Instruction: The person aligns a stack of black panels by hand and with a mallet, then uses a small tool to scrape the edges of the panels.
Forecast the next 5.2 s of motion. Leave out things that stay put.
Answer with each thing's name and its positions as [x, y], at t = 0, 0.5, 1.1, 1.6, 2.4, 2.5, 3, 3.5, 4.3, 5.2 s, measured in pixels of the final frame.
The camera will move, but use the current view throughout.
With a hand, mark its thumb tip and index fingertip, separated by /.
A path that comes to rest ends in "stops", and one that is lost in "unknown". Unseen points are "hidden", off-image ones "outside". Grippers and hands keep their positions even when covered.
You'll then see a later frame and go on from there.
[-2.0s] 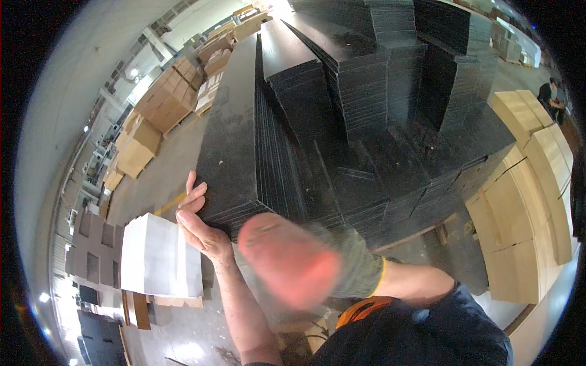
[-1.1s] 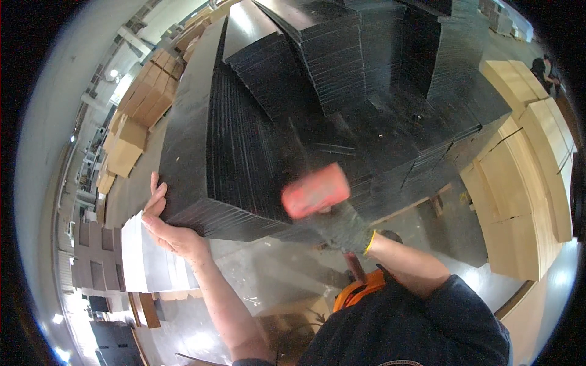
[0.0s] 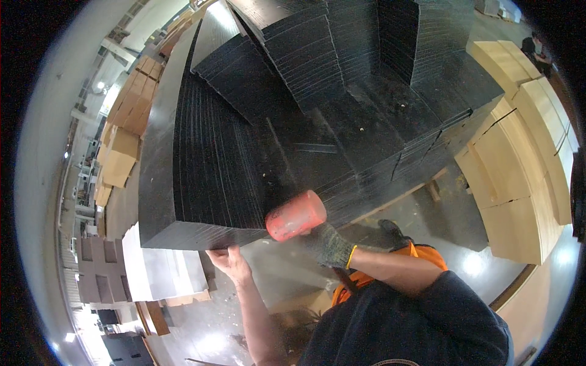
red rubber mallet: [297, 217] [298, 217] [312, 214] [300, 222] [295, 203] [291, 209] [294, 210] [281, 181] [258, 181] [363, 102]
left hand: [223, 242]/[212, 233] [231, 237]/[220, 235] [230, 239]/[220, 236] [232, 238]/[221, 234] [239, 233]/[222, 230] [238, 233]/[222, 229] [240, 235]/[223, 230] [190, 246]/[159, 230] [149, 213]/[160, 215] [147, 220]/[155, 208]
right hand: [294, 238]/[293, 226] [296, 238]/[294, 230] [307, 240]/[302, 227] [298, 236]/[294, 234] [291, 233]/[293, 227] [289, 231]/[292, 226] [293, 232]/[292, 225] [276, 215]/[271, 212] [262, 217]/[252, 203] [380, 106]/[378, 96]

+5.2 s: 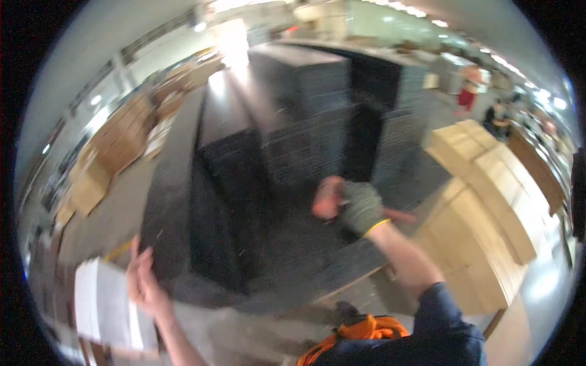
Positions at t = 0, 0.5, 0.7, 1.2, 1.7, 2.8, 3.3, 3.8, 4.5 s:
small metal scraper blade: hidden hidden hidden hidden [255, 299] [241, 293] [262, 295] hidden hidden
left hand: [140, 265]/[148, 257] [138, 264]/[146, 255] [138, 264]/[146, 254] [148, 255]/[154, 245] [150, 258]/[155, 258] stops
right hand: [343, 202]/[342, 194] [276, 271]/[278, 241] [290, 275]/[284, 255] [300, 300]/[285, 294] [280, 296]/[260, 296] [253, 276]/[241, 272] [284, 289]/[268, 294] [268, 286]/[258, 286] [253, 285]/[239, 280]

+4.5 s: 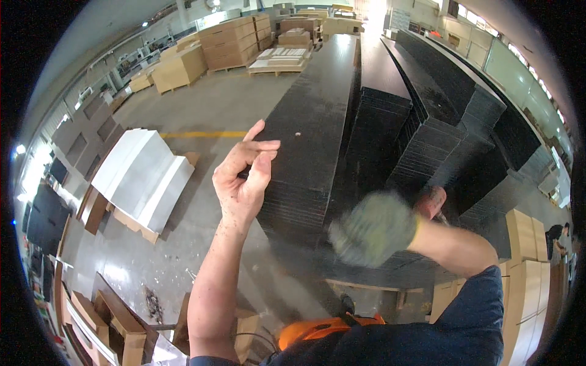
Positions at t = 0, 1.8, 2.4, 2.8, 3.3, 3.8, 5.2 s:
small metal scraper blade: hidden [312, 272] hidden hidden hidden [308, 139] [308, 248]
left hand: [266, 152]/[268, 159] [260, 149]/[266, 156] [260, 151]/[265, 159] [256, 154]/[261, 162] [254, 151]/[261, 163] [247, 159]/[254, 166] [262, 151]/[266, 153]
right hand: [347, 239]/[337, 227] [342, 268]/[327, 255] [342, 236]/[330, 224] [347, 197]/[333, 180] [331, 233]/[326, 224] [334, 201]/[322, 190] [333, 256]/[322, 249]

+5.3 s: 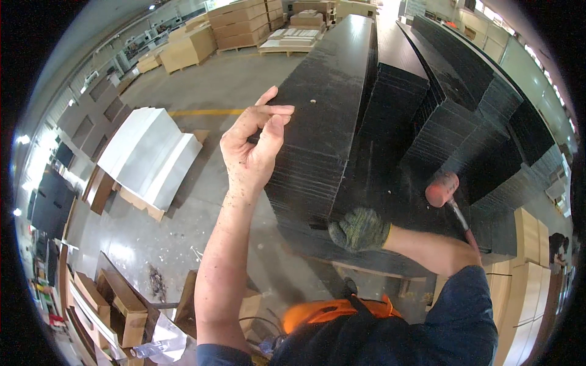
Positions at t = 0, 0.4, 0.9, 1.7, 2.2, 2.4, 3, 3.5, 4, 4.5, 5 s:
small metal scraper blade: [319, 224] [318, 248] [318, 225] [292, 146] [269, 78] [265, 76] [266, 72] [265, 73] [264, 71] [266, 69] [420, 96]
left hand: [279, 116]/[283, 119] [278, 116]/[281, 123] [278, 116]/[280, 122] [267, 124]/[271, 131] [326, 163]/[265, 124] [352, 193]/[319, 174] [338, 206]/[316, 200] [338, 214]/[318, 208] [327, 232]/[315, 222] [315, 238]/[316, 231] [263, 127]/[266, 118]
right hand: [346, 232]/[335, 223] [345, 248]/[335, 241] [343, 233]/[331, 224] [366, 128]/[352, 100] [293, 88]/[294, 86] [287, 85]/[293, 86] [285, 81]/[293, 83] [286, 84]/[293, 83] [284, 78]/[291, 81] [283, 77]/[290, 79] [412, 134]/[399, 128]

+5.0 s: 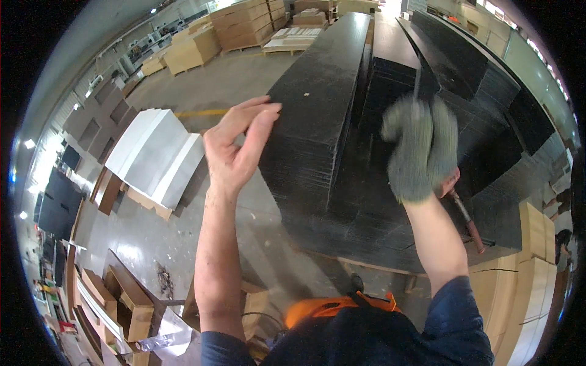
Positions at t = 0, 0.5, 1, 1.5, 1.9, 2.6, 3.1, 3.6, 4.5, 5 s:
small metal scraper blade: [418, 84] [378, 154] [349, 200] [329, 227] [334, 235] [362, 236] [384, 235] [388, 254] [384, 232] [380, 229]
left hand: [269, 116]/[271, 108] [284, 102]/[280, 111] [283, 99]/[282, 111] [285, 97]/[282, 110] [284, 99]/[282, 109] [272, 99]/[274, 107] [341, 211]/[319, 203] [341, 200]/[300, 189] [332, 211]/[297, 202] [347, 216]/[305, 200]
right hand: [410, 121]/[399, 117] [357, 224]/[336, 210] [354, 218]/[336, 205] [353, 233]/[338, 219] [350, 239]/[335, 226] [352, 244]/[341, 235] [394, 255]/[394, 238] [400, 268]/[396, 254] [401, 257]/[393, 240] [396, 252]/[390, 231]

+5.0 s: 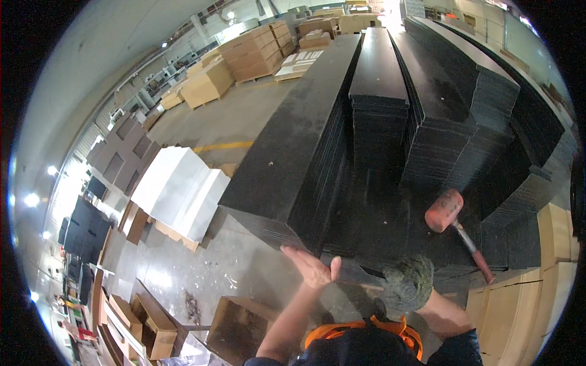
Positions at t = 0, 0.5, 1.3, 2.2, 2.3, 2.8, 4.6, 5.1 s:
small metal scraper blade: [372, 272] [369, 268] [327, 257] [303, 214] [321, 267] [305, 260] hidden hidden
left hand: [343, 258]/[295, 249] [334, 244]/[274, 235] [222, 199]/[225, 176] [229, 190]/[248, 183] [229, 189]/[248, 182] [226, 191]/[245, 181] [240, 180]/[257, 177] [232, 183]/[249, 178]
right hand: [389, 292]/[380, 275] [386, 288]/[375, 271] [353, 249]/[340, 243] [326, 208]/[312, 196] [347, 242]/[332, 236] [329, 224]/[327, 216] [346, 201]/[334, 187] [338, 208]/[321, 205]

